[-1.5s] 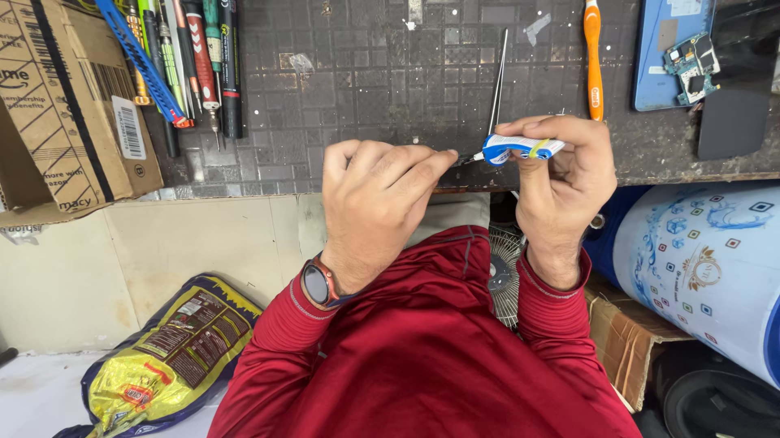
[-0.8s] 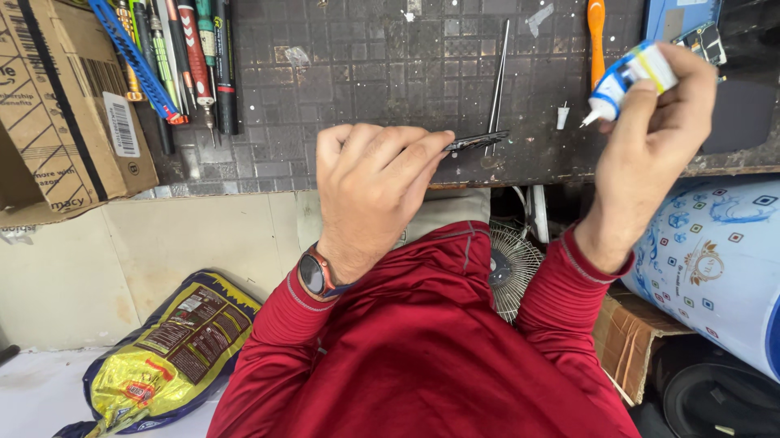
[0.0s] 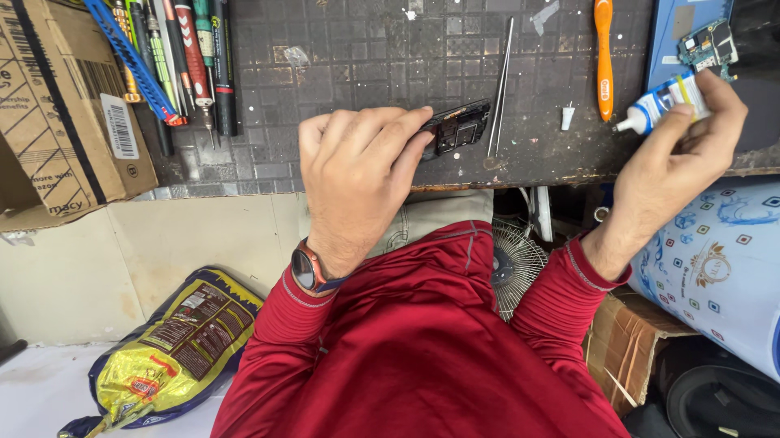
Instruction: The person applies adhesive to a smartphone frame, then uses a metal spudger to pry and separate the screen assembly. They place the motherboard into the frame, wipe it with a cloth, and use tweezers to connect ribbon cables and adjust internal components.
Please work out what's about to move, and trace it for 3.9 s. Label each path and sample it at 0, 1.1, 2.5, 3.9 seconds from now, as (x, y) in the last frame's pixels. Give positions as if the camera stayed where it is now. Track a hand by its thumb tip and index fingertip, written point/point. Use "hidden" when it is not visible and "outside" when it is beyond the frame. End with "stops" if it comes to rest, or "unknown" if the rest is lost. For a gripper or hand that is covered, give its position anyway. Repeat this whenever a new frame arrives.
blue and white glue tube: (664, 103) (637, 93) stops
black smartphone frame: (424, 131) (439, 140) (442, 152) (434, 158)
left hand: (426, 136)/(422, 110) (432, 151)/(429, 132) (432, 173)/(450, 148) (436, 177)/(455, 153)
right hand: (687, 113)/(705, 76) (454, 138)/(465, 137) (459, 147)/(477, 147) (471, 151)/(472, 153)

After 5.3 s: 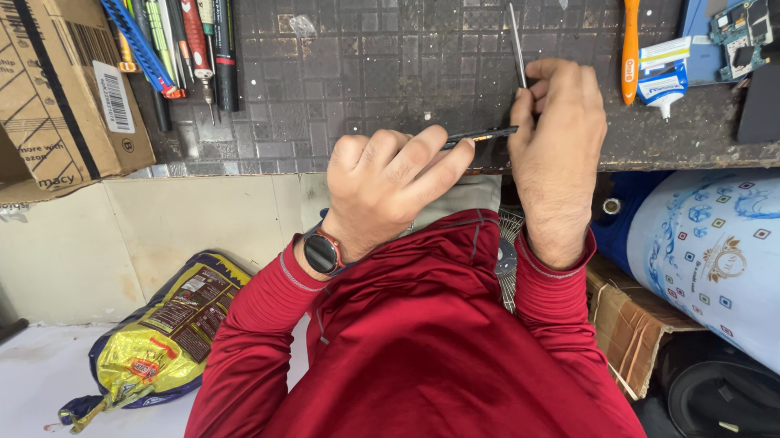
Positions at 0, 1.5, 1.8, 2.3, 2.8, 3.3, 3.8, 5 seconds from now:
black smartphone frame: (441, 141) (434, 173) (436, 197) (469, 307) (448, 327) (458, 318) (367, 135) (385, 194)
long metal tweezers: (520, 63) (631, 216) outside outside outside outside (764, 381) outside
left hand: (438, 160)/(467, 138) (455, 210)/(481, 197) (527, 261)/(582, 263) (482, 392)/(500, 402) unknown
right hand: (525, 93)/(536, 78) (543, 198)/(564, 168) (594, 253)/(633, 214) (669, 370)/(711, 345) (716, 427)/(740, 404) (719, 363)/(748, 330) (564, 258)/(595, 217) (682, 295)/(703, 257)

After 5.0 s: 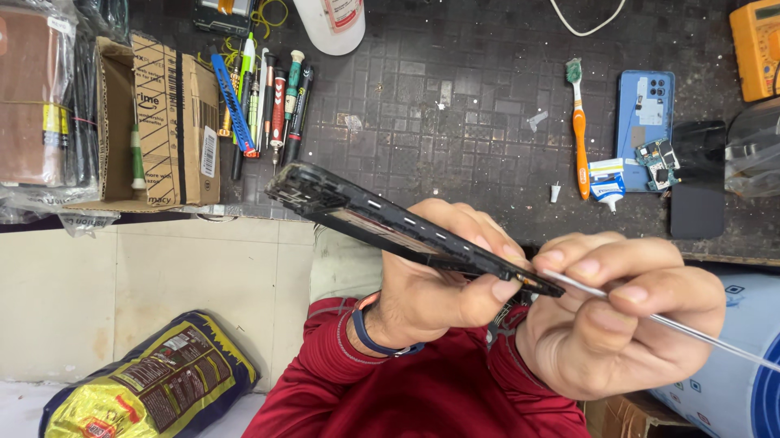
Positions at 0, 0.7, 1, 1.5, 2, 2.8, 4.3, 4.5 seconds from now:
black smartphone frame: (408, 231) (403, 215) (402, 213) (402, 208) (399, 222) (394, 227) (380, 230) (381, 229)
long metal tweezers: (664, 321) (654, 303) (655, 304) (649, 300) (654, 300) (643, 299) (640, 310) (640, 307)
left hand: (511, 284)/(481, 249) (510, 279)/(502, 260) (509, 277)/(504, 258) (509, 270)/(504, 251) (505, 271)/(485, 249) (501, 272)/(472, 243) (489, 269)/(458, 243) (490, 270)/(457, 239)
right hand: (612, 306)/(627, 285) (593, 294)/(609, 279) (589, 287)/(606, 280) (581, 271)/(604, 269) (597, 297)/(614, 275) (578, 288)/(602, 274) (585, 285)/(611, 277) (587, 284)/(609, 276)

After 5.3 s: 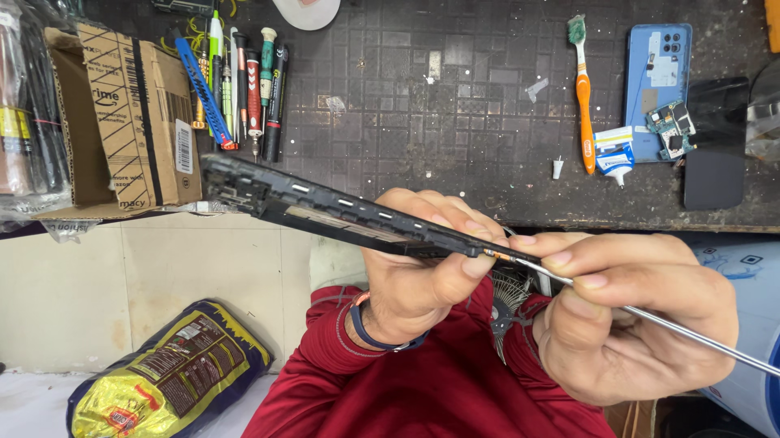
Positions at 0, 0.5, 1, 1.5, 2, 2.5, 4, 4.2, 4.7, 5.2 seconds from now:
black smartphone frame: (363, 217) (367, 190) (367, 181) (368, 183) (369, 181) (370, 176) (369, 167) (369, 169) (360, 171) (355, 171)
long metal tweezers: (648, 316) (637, 267) (614, 299) (606, 303) (614, 308) (612, 301) (617, 293) (609, 293) (594, 287) (589, 283)
left hand: (486, 258)/(450, 234) (464, 218)/(455, 195) (465, 216)/(456, 191) (471, 219)/(474, 212) (478, 220)/(477, 206) (471, 211)/(475, 209) (472, 208)/(471, 217) (473, 212)/(473, 214) (469, 212)/(468, 213) (456, 208)/(459, 207)
right hand: (575, 283)/(611, 269) (563, 259)/(584, 235) (525, 240)/(562, 231) (518, 242)/(553, 237) (526, 247)/(562, 243) (523, 237)/(557, 232) (519, 225)/(551, 222) (518, 225)/(552, 224) (504, 227)/(540, 220) (504, 224)/(540, 220)

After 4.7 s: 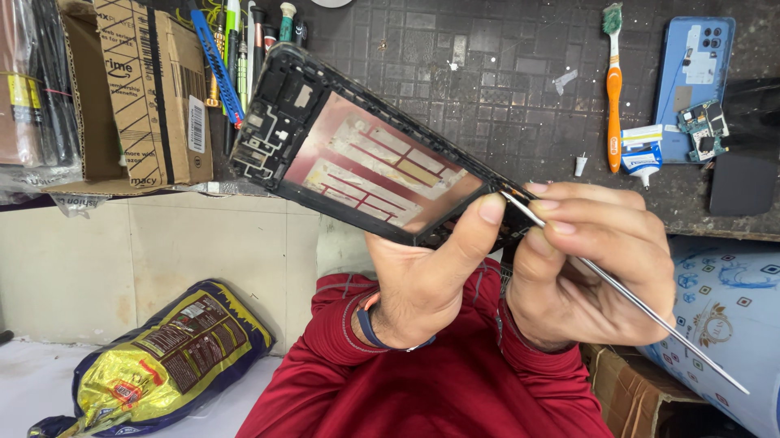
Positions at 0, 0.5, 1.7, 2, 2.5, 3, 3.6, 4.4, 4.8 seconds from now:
black smartphone frame: (380, 158) (374, 158) (396, 134) (438, 144) (453, 107) (434, 121) (431, 119) (449, 112) (454, 106)
long metal tweezers: (625, 292) (628, 289) (682, 224) (575, 136) (589, 146) (559, 172) (569, 169) (641, 137) (650, 101)
left hand: (492, 207)/(491, 208) (479, 201)/(481, 201) (459, 193)/(455, 169) (444, 211)/(460, 157) (486, 167)/(490, 140) (453, 149)/(420, 138) (448, 148)/(396, 97) (426, 134)/(414, 98) (416, 119)/(415, 92)
right hand: (530, 224)/(569, 219) (530, 221)/(568, 219) (625, 199)/(620, 194) (537, 143)/(530, 141) (533, 156)/(531, 147) (520, 167)/(501, 186) (537, 156)/(534, 154) (611, 115)/(631, 114) (665, 27)/(686, 6)

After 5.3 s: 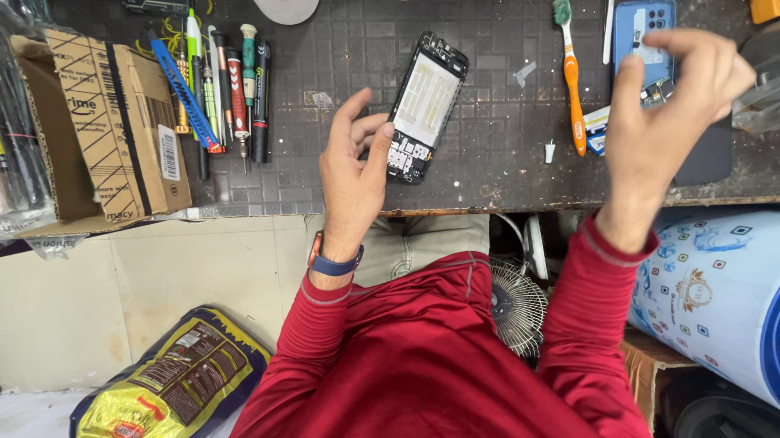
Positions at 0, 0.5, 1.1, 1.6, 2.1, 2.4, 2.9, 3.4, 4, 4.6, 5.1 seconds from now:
black smartphone frame: (425, 108) (426, 109) (431, 134) (451, 135) stops
green phone motherboard: (656, 95) (656, 95) (656, 95) (656, 95) (656, 95) (665, 101) (667, 103) (662, 114) (445, 210) (443, 205) (435, 191)
small white glue cap: (550, 152) (550, 152) (551, 152) (560, 157) (569, 162) stops
tiny black phone component: hidden hidden hidden hidden hidden hidden hidden hidden hidden (467, 222) (642, 132)
left hand: (391, 126)/(369, 89) (403, 152)/(372, 102) (405, 162)/(381, 110) (408, 162)/(387, 133) (425, 176)/(407, 143) (419, 173)/(404, 143) (415, 169)/(401, 144) (443, 162)/(422, 128) (438, 216)/(442, 197) (436, 215)/(439, 191) (428, 206)/(431, 176)
right hand: (634, 85)/(647, 61) (495, 124)/(510, 102) (477, 126)/(486, 83) (510, 127)/(508, 92) (646, 129)/(682, 89) (650, 130)/(673, 103) (648, 133)/(677, 96) (633, 143)/(701, 96) (444, 236)/(472, 203) (464, 220)/(485, 221) (646, 153)/(656, 135)

